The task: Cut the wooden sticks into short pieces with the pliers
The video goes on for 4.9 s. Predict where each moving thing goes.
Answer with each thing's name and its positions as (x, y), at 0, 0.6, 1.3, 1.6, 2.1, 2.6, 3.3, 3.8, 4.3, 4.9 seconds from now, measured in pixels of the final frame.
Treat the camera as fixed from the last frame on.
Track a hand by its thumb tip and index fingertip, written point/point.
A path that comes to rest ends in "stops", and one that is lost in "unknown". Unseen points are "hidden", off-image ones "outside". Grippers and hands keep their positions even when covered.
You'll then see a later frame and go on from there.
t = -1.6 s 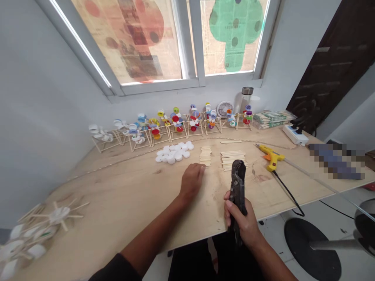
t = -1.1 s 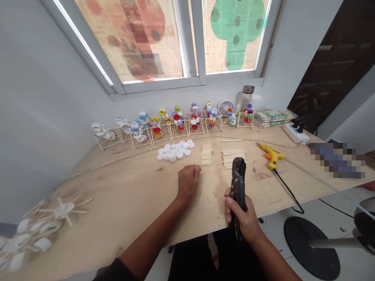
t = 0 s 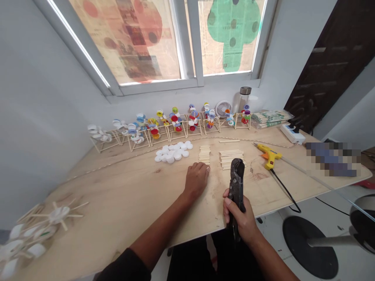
long wooden stick: hidden hidden (227, 165) (212, 179) (209, 190) (213, 189) (214, 204) (218, 216) stops
short wooden stick: hidden hidden (217, 162) (197, 182) (195, 190) (199, 198) (206, 214) (210, 227) stops
left hand: (208, 170)/(209, 171) (221, 165)/(221, 162) (219, 164)/(219, 166) (199, 183)/(200, 185) (197, 192)/(198, 192) (207, 192)/(207, 192) (211, 209)/(211, 216) (220, 217)/(217, 218) (222, 217)/(218, 218) (221, 224)/(221, 223)
right hand: (226, 199)/(225, 197) (230, 199)/(227, 197) (230, 200)/(228, 198) (230, 202)/(228, 198) (230, 205)/(229, 201) (230, 208)/(228, 201) (223, 207)/(222, 197) (226, 204)/(227, 197) stops

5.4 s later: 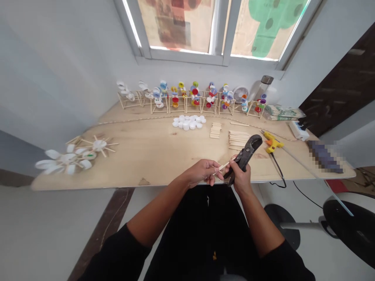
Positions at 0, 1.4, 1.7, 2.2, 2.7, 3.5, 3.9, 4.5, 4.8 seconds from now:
black cutting pliers: (244, 157) (229, 170) (225, 169) (225, 167) (224, 163) (222, 156) (221, 155) (220, 158) (221, 155)
long wooden stick: (223, 166) (217, 146) (224, 150) (224, 150) (222, 147) (221, 139) stops
short wooden stick: (216, 172) (211, 150) (214, 154) (215, 153) (214, 149) (213, 141) stops
left hand: (222, 170)/(222, 173) (211, 151)/(211, 156) (212, 154)/(214, 159) (214, 154)/(216, 158) (212, 151)/(215, 155) (210, 141)/(212, 147) (211, 139)/(212, 145) stops
right hand: (230, 160)/(232, 159) (222, 182)/(222, 175) (220, 180)/(218, 172) (219, 177)/(218, 175) (217, 172)/(218, 175) (216, 164)/(216, 167) stops

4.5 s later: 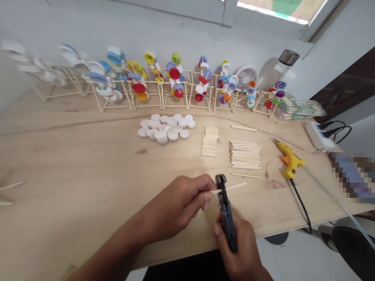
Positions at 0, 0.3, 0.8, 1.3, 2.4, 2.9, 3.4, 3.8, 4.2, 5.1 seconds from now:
black cutting pliers: (226, 212) (227, 208) (231, 217) (228, 237) (227, 235) (226, 235) (224, 241) (228, 248) (225, 250) (223, 256)
long wooden stick: (228, 188) (230, 191) (232, 218) (237, 229) (235, 229) (235, 223) (231, 220) (233, 219) (229, 230) (235, 255)
short wooden stick: (216, 192) (217, 194) (196, 213) hidden hidden hidden hidden hidden hidden hidden
left hand: (210, 194)/(211, 206) (212, 200)/(216, 204) (218, 226)/(213, 217) (220, 252)/(223, 242) (208, 248)/(213, 241) (214, 241)/(217, 233) (212, 233)/(213, 227) (211, 234)/(211, 231) (211, 246)/(212, 248) (214, 270)/(213, 274)
right hand: (216, 227)/(217, 230) (219, 228)/(219, 230) (223, 242)/(221, 237) (221, 266)/(218, 254) (219, 259)/(217, 249) (215, 259)/(213, 241) outside/(206, 252) outside/(208, 261) outside/(213, 272) outside/(221, 255)

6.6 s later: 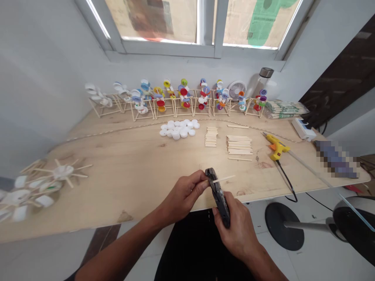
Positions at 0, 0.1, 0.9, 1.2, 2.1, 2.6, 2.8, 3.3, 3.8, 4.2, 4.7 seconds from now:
black cutting pliers: (219, 197) (219, 197) (217, 182) (216, 180) (216, 174) (218, 179) (218, 182) (217, 185) stops
long wooden stick: (221, 180) (221, 179) (218, 162) (216, 160) (216, 156) (218, 161) (218, 164) (218, 167) stops
left hand: (208, 184)/(209, 191) (208, 184)/(209, 191) (206, 168)/(204, 176) (204, 164)/(202, 172) (205, 164)/(208, 160) (206, 168)/(208, 168) (205, 171)/(208, 170) (202, 174)/(206, 176) (203, 174)/(205, 178) (203, 175)/(206, 177) (202, 172)/(203, 177)
right hand: (219, 211)/(217, 206) (219, 211)/(218, 207) (216, 194)/(217, 195) (214, 190)/(215, 192) (214, 186)/(215, 188) (216, 195)/(215, 191) (216, 197)/(216, 194) (216, 199)/(216, 195) (217, 200)/(215, 194) (216, 200)/(215, 195) (215, 198)/(214, 195)

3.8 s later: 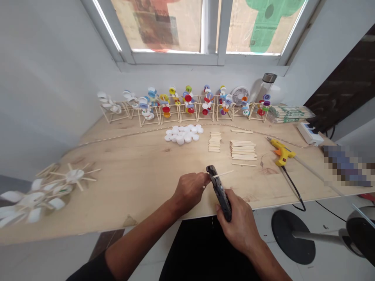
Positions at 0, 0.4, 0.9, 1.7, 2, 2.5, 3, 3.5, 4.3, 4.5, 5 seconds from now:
black cutting pliers: (220, 193) (220, 193) (218, 191) (218, 185) (219, 190) (219, 193) (218, 189) (217, 191) (217, 191) (219, 191) (220, 192)
short wooden stick: (204, 187) (202, 185) (201, 180) hidden hidden hidden (203, 182) (204, 185) (205, 188) (206, 187) (203, 179)
left hand: (207, 180)/(209, 183) (207, 181)/(209, 183) (206, 178)/(207, 182) (209, 175)/(209, 176) (208, 181)/(210, 181) (208, 183)/(210, 187) (206, 179)/(207, 182) (207, 182)/(209, 181) (207, 183)/(208, 182) (207, 183)/(210, 181) (213, 181)/(213, 192)
right hand: (221, 207)/(219, 200) (220, 207)/(219, 201) (219, 204)/(218, 202) (219, 199)/(221, 199) (220, 206)/(220, 202) (220, 208)/(220, 204) (219, 203)/(221, 202) (219, 206)/(220, 203) (221, 207)/(221, 205) stops

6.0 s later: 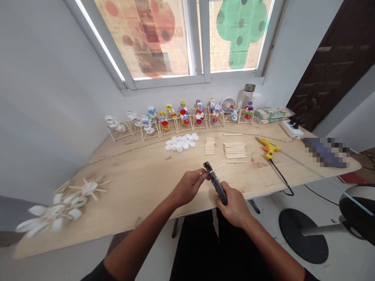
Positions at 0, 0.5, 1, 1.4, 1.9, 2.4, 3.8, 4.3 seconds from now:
left hand: (207, 175)/(210, 182) (207, 171)/(206, 181) (204, 171)/(205, 173) (205, 173)/(208, 175) (207, 169)/(207, 179) (202, 173)/(206, 174) (207, 171)/(208, 179) (208, 168)/(207, 178)

